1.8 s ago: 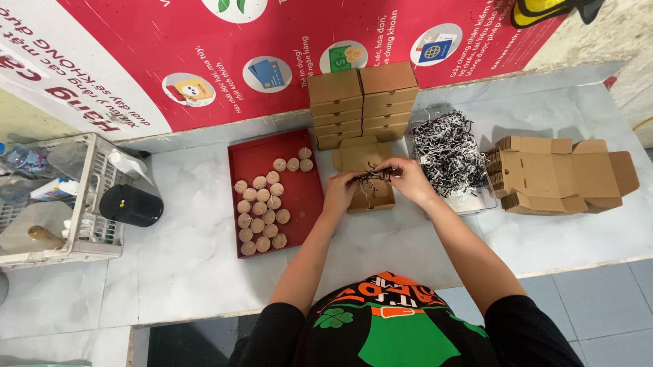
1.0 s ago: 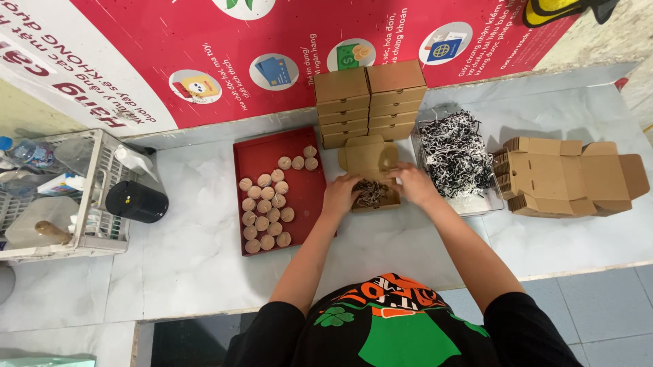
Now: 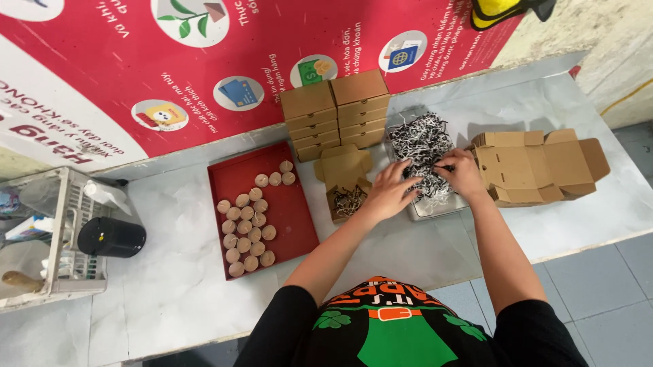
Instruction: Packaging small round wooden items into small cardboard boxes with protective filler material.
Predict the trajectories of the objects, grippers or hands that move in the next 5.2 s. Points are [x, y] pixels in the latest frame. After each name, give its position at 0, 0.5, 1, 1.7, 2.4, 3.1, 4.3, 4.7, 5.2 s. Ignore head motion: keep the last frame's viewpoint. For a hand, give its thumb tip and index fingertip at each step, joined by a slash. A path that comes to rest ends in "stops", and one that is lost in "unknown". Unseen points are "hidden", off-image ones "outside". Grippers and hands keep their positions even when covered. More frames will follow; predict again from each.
small clear plastic bag: hidden hidden hidden hidden hidden hidden hidden [434, 166] [419, 167]
tuft of black and white shredded paper: [435, 169] [448, 155] [447, 149] [460, 143] [400, 159] [350, 201] [359, 193] [354, 202] [354, 202]
left hand: [419, 193]/[421, 178] [437, 186]/[425, 178] [454, 163]/[436, 137] [426, 174]/[428, 174] [371, 195]/[376, 181] [340, 201]/[340, 191] [365, 215]/[367, 207] [356, 219]/[350, 195] [381, 214]/[377, 183]
right hand: [435, 170]/[437, 163] [456, 148]/[455, 146] [462, 143]/[463, 133] [477, 134]/[476, 126] [405, 149]/[401, 140] [379, 184]/[374, 175] [432, 181]/[429, 171] [445, 170]/[439, 153] [439, 168]/[446, 144]

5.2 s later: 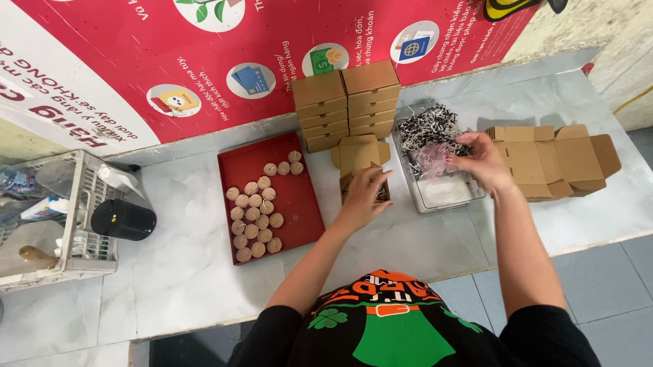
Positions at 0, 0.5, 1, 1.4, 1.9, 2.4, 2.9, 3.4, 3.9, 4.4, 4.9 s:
round wooden piece: [276, 220] [276, 220] [276, 220] [276, 220] [276, 220] [276, 220] [276, 220] [313, 189] [347, 182] [362, 186] [376, 189]
small clear plastic bag: [433, 160] [419, 157] [369, 171] [335, 192] [305, 213] [286, 196] [265, 185] [271, 192] [323, 196] [355, 197] [364, 181]
left hand: [393, 204]/[391, 173] [407, 162]/[410, 157] [363, 179]/[365, 176] [325, 192]/[319, 163] [295, 190]/[292, 180] [267, 183]/[264, 179] [248, 185]/[247, 182] [256, 192]/[257, 185] [322, 202]/[323, 198] [347, 199]/[347, 194] [345, 181]/[345, 177]
right hand: [454, 161]/[462, 137] [450, 174]/[448, 167] [383, 177]/[384, 150] [335, 182]/[334, 175] [312, 194]/[311, 187] [301, 203]/[299, 200] [278, 229]/[272, 207] [307, 201]/[308, 184] [352, 191]/[352, 168] [360, 194]/[353, 187] [390, 193]/[384, 185]

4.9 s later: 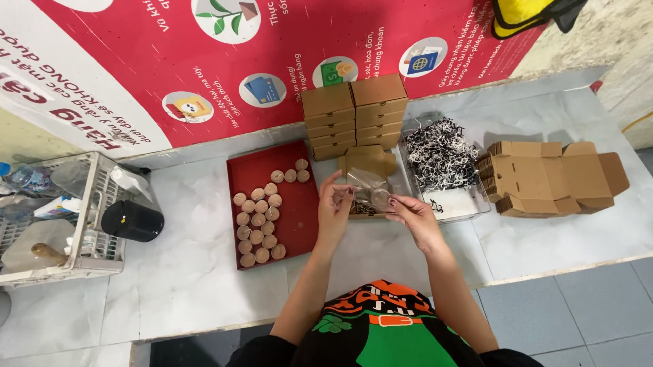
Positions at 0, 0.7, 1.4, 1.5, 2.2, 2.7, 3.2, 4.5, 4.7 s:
small brown cardboard box: [369, 188] [369, 188] [367, 192] [367, 191] [378, 190] [397, 186] [395, 191] [378, 189] [375, 190]
round wooden piece: [381, 199] [381, 196] [372, 206] [372, 206] [385, 205] [401, 204] [398, 202] hidden hidden
small clear plastic bag: [369, 191] [375, 191] [368, 202] [368, 202] [379, 200] [394, 200] [391, 197] hidden hidden
tuft of black and white shredded paper: [365, 208] [365, 208] [363, 202] [363, 201] [373, 199] [386, 201] [384, 198] hidden hidden
left hand: [351, 190]/[351, 186] [353, 196]/[355, 196] [352, 207]/[342, 195] [352, 208]/[344, 195] [370, 227]/[346, 191] [384, 228]/[363, 174] [380, 221]/[356, 173] [358, 202]/[344, 173] [361, 205]/[341, 174]
right hand: [395, 203]/[389, 195] [399, 194]/[398, 191] [388, 204]/[399, 191] [389, 204]/[394, 193] [410, 191]/[404, 178] [435, 178]/[424, 179] [450, 184]/[426, 178] [397, 213]/[400, 186] [391, 214]/[394, 188]

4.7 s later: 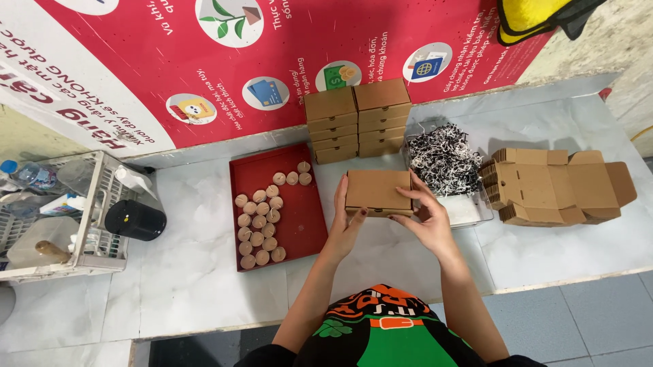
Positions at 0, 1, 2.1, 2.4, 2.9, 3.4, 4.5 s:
small brown cardboard box: [379, 193] [329, 101] [326, 95] stops
small brown cardboard box, foldable blank: [561, 186] [561, 186] [561, 186] [561, 186] [555, 193] [573, 170] [368, 198]
clear plastic tub of shredded paper: [448, 175] [448, 176] [445, 153] [439, 155] stops
left hand: [364, 208]/[345, 177] [321, 123]/[306, 101] [391, 185]/[390, 167] [426, 212]/[432, 192] [436, 213]/[439, 194] [454, 214]/[457, 199] [348, 228]/[344, 213]
right hand: [394, 218]/[398, 191] [414, 214]/[421, 196] [419, 192]/[422, 169] [489, 182]/[501, 175] [494, 193]/[503, 197] [554, 190]/[549, 189] [378, 238]/[375, 238]

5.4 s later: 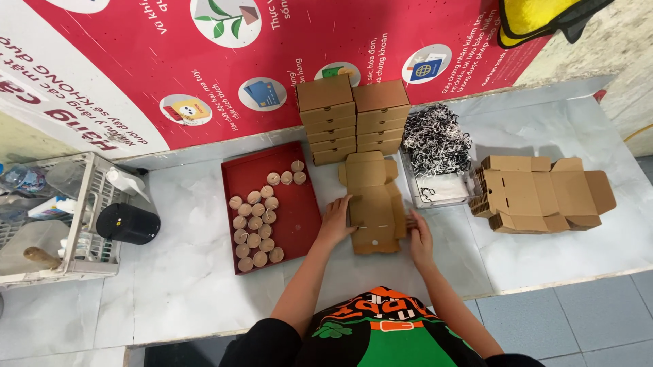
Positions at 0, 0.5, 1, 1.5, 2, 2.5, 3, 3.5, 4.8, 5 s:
clear plastic tub of shredded paper: [438, 158] [438, 158] [438, 158] [438, 158] [438, 158] [438, 158] [437, 191] [439, 199] stops
tuft of white shredded paper: hidden hidden hidden hidden hidden hidden hidden [452, 186] [468, 178] [478, 175]
left hand: [356, 229]/[351, 194] [354, 234]/[352, 195] [350, 264]/[350, 198] [361, 235]/[354, 202] [361, 236]/[358, 229] [361, 232]/[356, 227] [361, 230]/[356, 219] [426, 215]/[427, 196] [448, 185]/[454, 176] [442, 185]/[445, 180]
right hand: [413, 228]/[410, 209] [384, 235]/[386, 194] [385, 236]/[387, 197] [392, 223]/[395, 192] [383, 234]/[389, 226] [404, 218]/[419, 199] [411, 238]/[415, 238] [452, 190]/[459, 183] [483, 179]/[479, 173] [499, 172]/[493, 167]

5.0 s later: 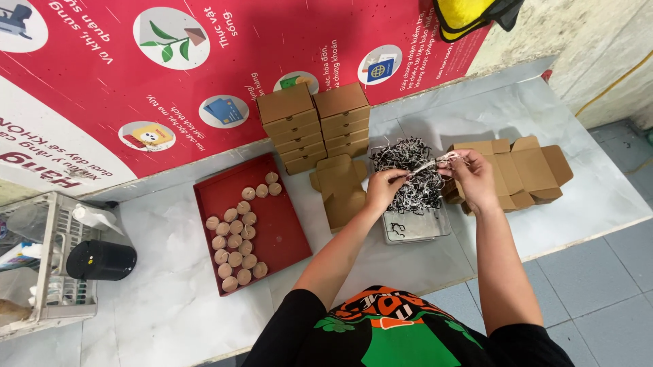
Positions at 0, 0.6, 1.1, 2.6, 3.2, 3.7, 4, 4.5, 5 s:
tuft of white shredded paper: [437, 163] [441, 173] [443, 165] [345, 207] stops
tuft of white shredded paper: hidden hidden hidden hidden hidden [396, 173] [420, 157] [446, 137] [365, 171]
left hand: [406, 178]/[409, 172] [434, 191]/[429, 157] [415, 213]/[420, 191] [332, 207]/[335, 201] [370, 201]/[372, 191] [405, 204]/[404, 182] [407, 205]/[402, 188] [401, 207]/[399, 190] [351, 191]/[354, 179]
right hand: [454, 158]/[449, 154] [454, 149]/[450, 149] [457, 137]/[453, 136] [370, 187]/[363, 181] [394, 180]/[398, 168] [401, 175]/[402, 170] [429, 156]/[427, 153] [454, 131]/[449, 126] [374, 164]/[367, 161]

